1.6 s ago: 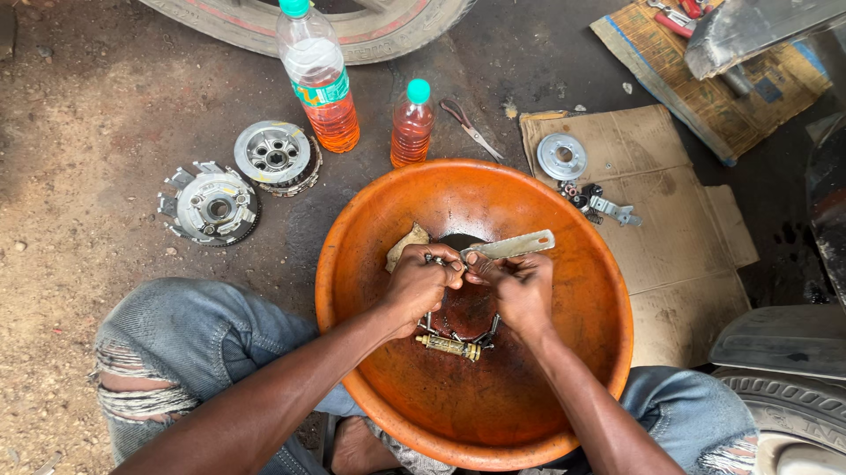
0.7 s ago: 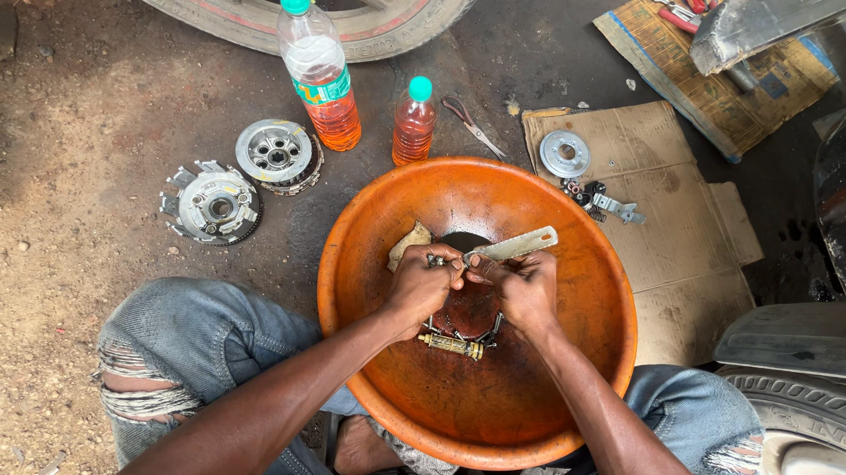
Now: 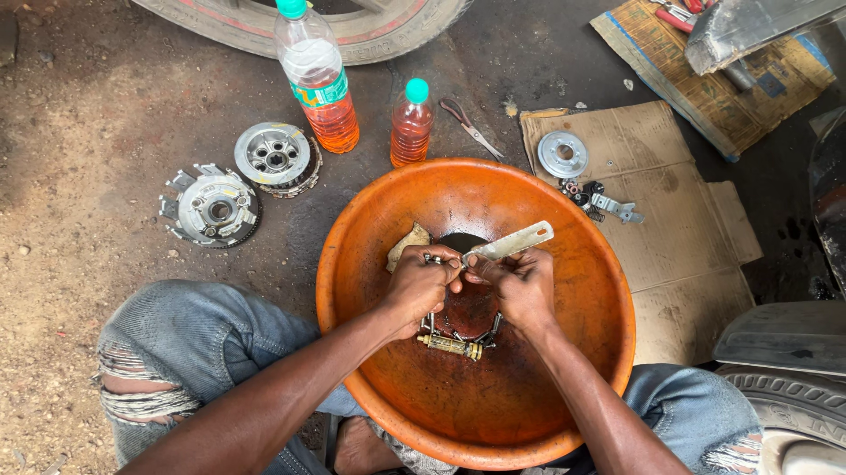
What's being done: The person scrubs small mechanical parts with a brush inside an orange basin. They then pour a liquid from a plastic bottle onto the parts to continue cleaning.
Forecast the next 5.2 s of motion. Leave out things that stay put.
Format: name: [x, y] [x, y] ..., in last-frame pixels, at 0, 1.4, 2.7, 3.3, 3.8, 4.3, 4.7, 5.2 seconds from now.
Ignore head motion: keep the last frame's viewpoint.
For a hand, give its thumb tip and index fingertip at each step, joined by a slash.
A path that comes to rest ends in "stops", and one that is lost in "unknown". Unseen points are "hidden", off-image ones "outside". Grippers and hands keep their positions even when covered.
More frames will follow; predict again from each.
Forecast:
right hand: [475, 264]/[473, 259] [486, 268]/[479, 259] [488, 267]/[480, 254] [481, 261]/[478, 255] [486, 266]/[479, 254] [497, 252]/[489, 253] [481, 263]/[479, 257] [479, 260]/[480, 258]

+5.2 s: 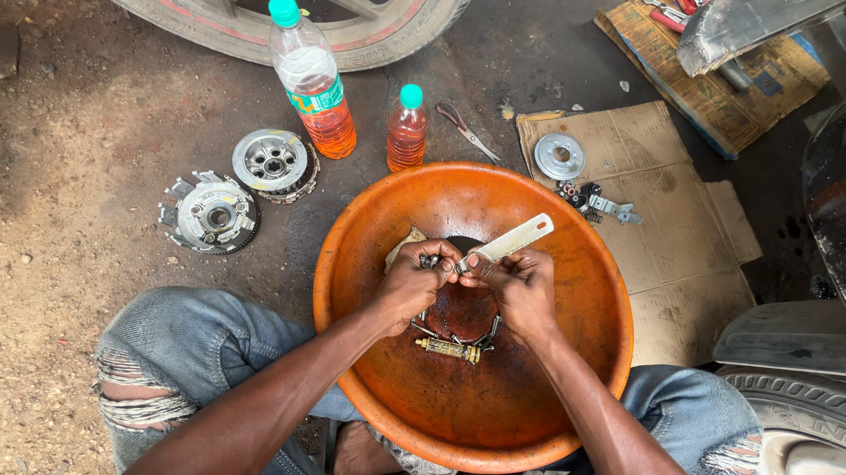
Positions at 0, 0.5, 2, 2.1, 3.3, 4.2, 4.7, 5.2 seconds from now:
flat metal scraper blade: [512, 240] [506, 242] [503, 243] [501, 242] [457, 289] [465, 285] stops
bunch of long steel bolts: [435, 264] [434, 267] [433, 271] [435, 271] [403, 264] [399, 267] [415, 258] [427, 285]
small worn scrubbing brush: hidden hidden hidden hidden hidden [481, 247] [479, 256] [472, 292]
left hand: [456, 267]/[462, 271] [449, 281]/[463, 275] [448, 264]/[457, 267] [448, 272]/[456, 265] [423, 229]/[435, 233] [424, 249]/[428, 246] [433, 271]/[434, 276] [445, 298]/[442, 280]
right hand: [472, 262]/[473, 259] [477, 268]/[477, 270] [471, 265]/[468, 260] [467, 266]/[464, 258] [484, 322]/[480, 308] [487, 253]/[487, 237] [464, 272]/[469, 252] [470, 313]/[459, 282]

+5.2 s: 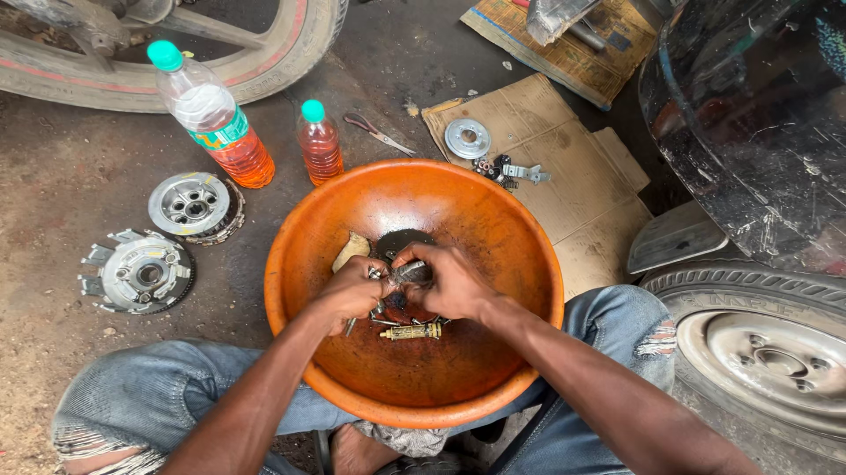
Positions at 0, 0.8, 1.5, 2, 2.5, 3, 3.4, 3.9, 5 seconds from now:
bunch of long steel bolts: [371, 280] [382, 280] [363, 267] [348, 280] [338, 276] [333, 268] [358, 274] [339, 287] [356, 280]
small worn scrubbing brush: [411, 272] [411, 270] [437, 260] [432, 248] [415, 234] hidden hidden hidden hidden
left hand: [391, 287]/[385, 272] [375, 292]/[389, 275] [380, 274]/[382, 272] [379, 261]/[381, 256] [336, 213]/[343, 242] [332, 206]/[335, 233] [347, 217]/[359, 245] [337, 222]/[340, 244] [323, 206]/[365, 239]
right hand: [414, 291]/[397, 266] [401, 284]/[399, 259] [424, 275]/[419, 261] [415, 267]/[408, 258] [383, 256]/[398, 252] [364, 285]/[390, 275] [373, 255]/[380, 248] [414, 314]/[411, 293] [417, 332]/[419, 322]

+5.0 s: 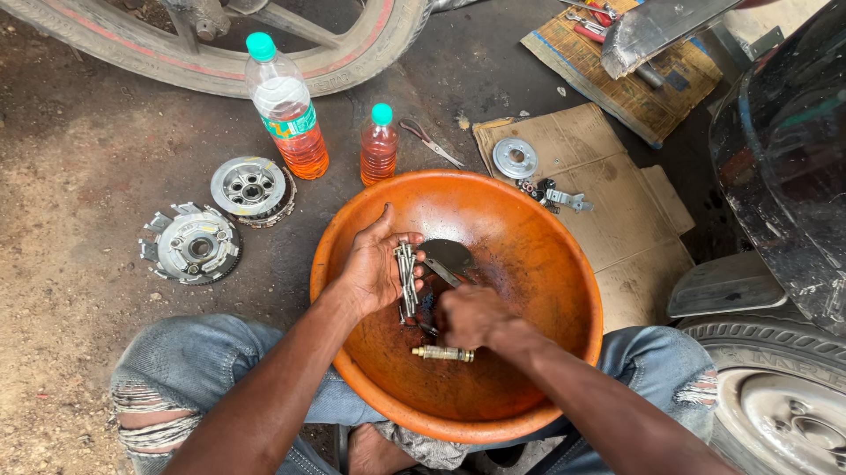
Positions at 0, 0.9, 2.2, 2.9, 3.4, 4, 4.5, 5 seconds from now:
bunch of long steel bolts: [406, 280] [390, 284] [408, 273] [405, 282] [411, 287] [418, 270] [420, 295] [422, 296]
small worn scrubbing brush: hidden [471, 290] [447, 269] [444, 271] [438, 298] [459, 274] [439, 303] [441, 309]
left hand: [385, 204]/[418, 241] [427, 244]/[427, 248] [423, 282]/[424, 278] [418, 287]/[419, 291] [425, 298]/[426, 284] [443, 280]/[441, 279] [416, 299]/[435, 301] [422, 309]/[433, 307]
right hand: [455, 339]/[456, 329] [462, 319]/[459, 302] [444, 287]/[436, 261] [444, 291]/[442, 260] [445, 299]/[447, 283] [447, 280]/[450, 265] [443, 304]/[441, 286] [460, 313]/[451, 311]

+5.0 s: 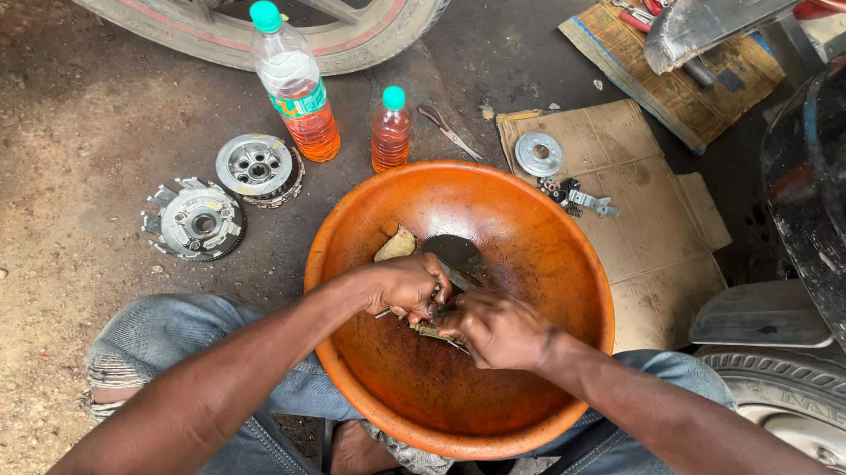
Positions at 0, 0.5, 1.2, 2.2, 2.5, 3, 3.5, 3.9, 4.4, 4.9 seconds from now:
bunch of long steel bolts: [427, 300] [432, 283] [417, 265] [437, 286] [410, 308] [428, 296] [423, 274] [431, 281] [413, 315] [416, 316]
small worn scrubbing brush: [446, 317] [471, 290] [502, 283] [470, 296] [445, 305] [459, 296] [483, 279] [469, 285] [460, 286] [467, 282]
left hand: [427, 313]/[438, 312] [440, 289]/[445, 296] [421, 283]/[432, 278] [422, 300]/[445, 280] [432, 308]/[437, 314] [444, 293]/[450, 304] [429, 286]/[434, 293] [436, 304]/[442, 306] [446, 303]/[445, 309] [451, 302]/[449, 308]
right hand: [466, 322]/[456, 320] [463, 294]/[467, 279] [482, 291]/[489, 277] [454, 295]/[455, 280] [455, 322]/[467, 315] [455, 300]/[475, 288] [472, 282]/[485, 252] [455, 291]/[458, 262] [458, 302]/[467, 274] [457, 294]/[468, 279]

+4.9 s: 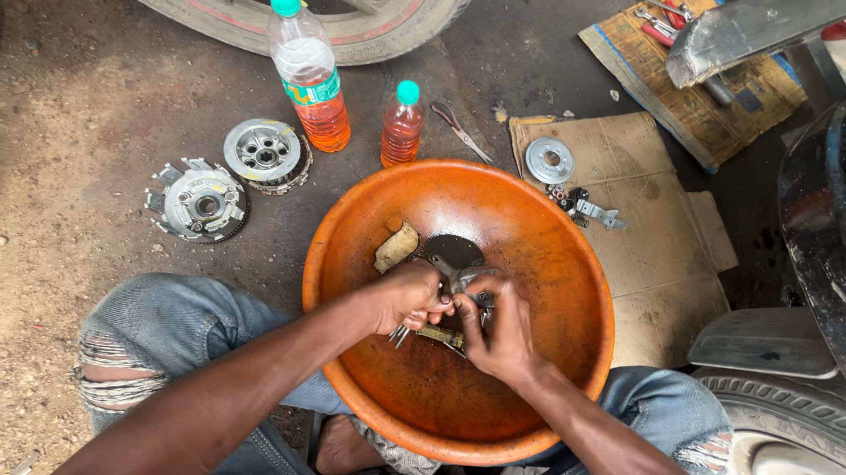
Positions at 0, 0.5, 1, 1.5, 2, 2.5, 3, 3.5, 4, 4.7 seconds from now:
bunch of long steel bolts: [419, 315] [432, 277] [424, 274] [437, 284] [433, 290] [432, 283] [433, 291] [437, 287] [430, 273] [452, 297]
small worn scrubbing brush: [475, 285] [488, 279] [489, 272] [471, 280] [462, 275] [483, 264] [468, 274] [471, 274] [481, 267] [471, 271]
left hand: [455, 304]/[453, 310] [434, 289]/[441, 293] [438, 279]/[443, 284] [423, 307]/[442, 296] [438, 295]/[444, 300] [444, 289]/[441, 294] [439, 288]/[440, 297] [432, 305]/[441, 300] [431, 283]/[438, 286] [448, 307]/[451, 302]
right hand: [464, 297]/[476, 283] [483, 284]/[486, 260] [473, 285]/[481, 250] [460, 298]/[466, 259] [455, 299]/[459, 245] [471, 277]/[487, 244] [455, 289]/[458, 265] [459, 289]/[486, 265] [481, 272]/[472, 267] [470, 290]/[470, 280]

